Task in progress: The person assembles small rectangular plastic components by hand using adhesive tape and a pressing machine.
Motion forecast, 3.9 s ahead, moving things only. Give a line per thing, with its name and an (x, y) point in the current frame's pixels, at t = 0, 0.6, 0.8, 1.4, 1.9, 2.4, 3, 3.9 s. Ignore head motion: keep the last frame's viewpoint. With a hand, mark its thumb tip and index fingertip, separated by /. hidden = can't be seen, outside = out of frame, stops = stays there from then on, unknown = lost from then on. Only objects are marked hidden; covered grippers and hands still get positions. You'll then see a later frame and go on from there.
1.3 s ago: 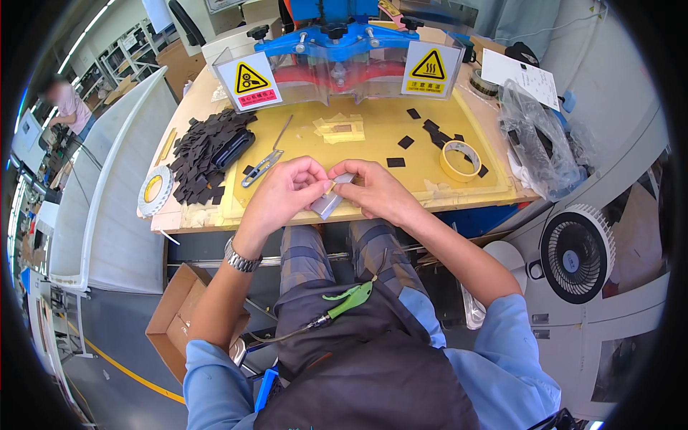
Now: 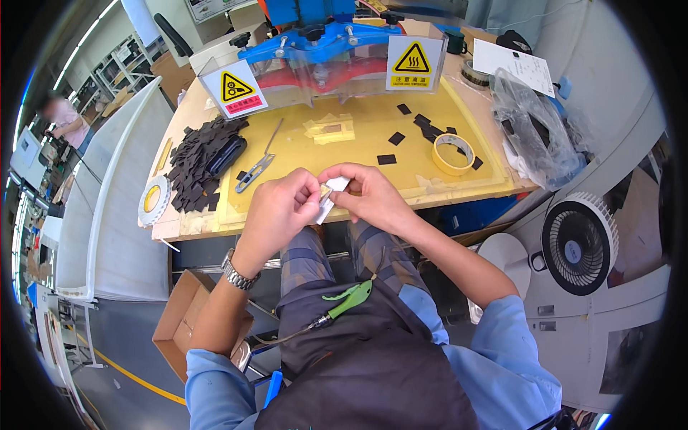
gray rectangular block: (330, 197) (331, 187) (334, 181) (342, 176) stops
small piece of yellow tape: (325, 196) hidden hidden hidden (341, 214) (342, 208) (339, 186) (340, 180)
left hand: (316, 197)/(310, 195) (293, 177)/(292, 175) (299, 186)/(299, 182) (310, 207)/(313, 202) (325, 225)/(329, 215) (335, 205)/(331, 200) (332, 185)/(329, 188) (333, 179)/(333, 180)
right hand: (330, 196)/(319, 184) (335, 193)/(322, 178) (341, 185)/(332, 171) (361, 193)/(357, 164) (344, 214)/(346, 218) (348, 209)/(353, 204) (355, 187)/(358, 177) (350, 187)/(352, 169)

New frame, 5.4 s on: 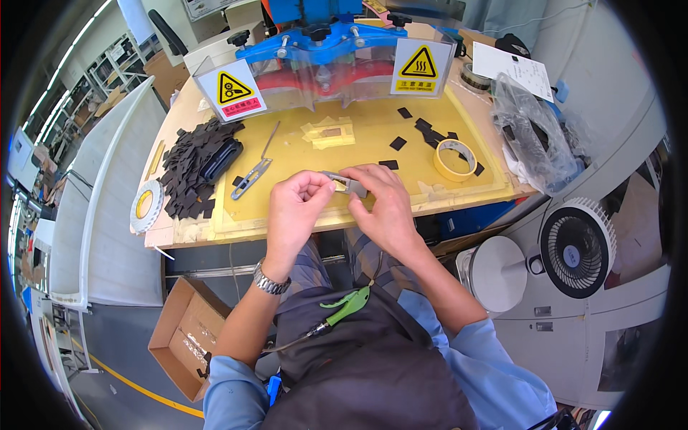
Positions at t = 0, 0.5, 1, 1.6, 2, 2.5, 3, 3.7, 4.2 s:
left hand: (331, 186)/(331, 187) (332, 183)/(331, 186) (332, 184)/(329, 186) (332, 183)/(326, 187) (331, 184)/(326, 174) (335, 182)/(330, 174) stops
right hand: (354, 198)/(349, 175) (350, 189)/(349, 175) (349, 188)/(349, 177) (349, 188)/(349, 179) (349, 187)/(350, 177) (347, 183)/(352, 176) (350, 178)/(355, 174) (346, 188)/(351, 173) (352, 189)/(353, 172)

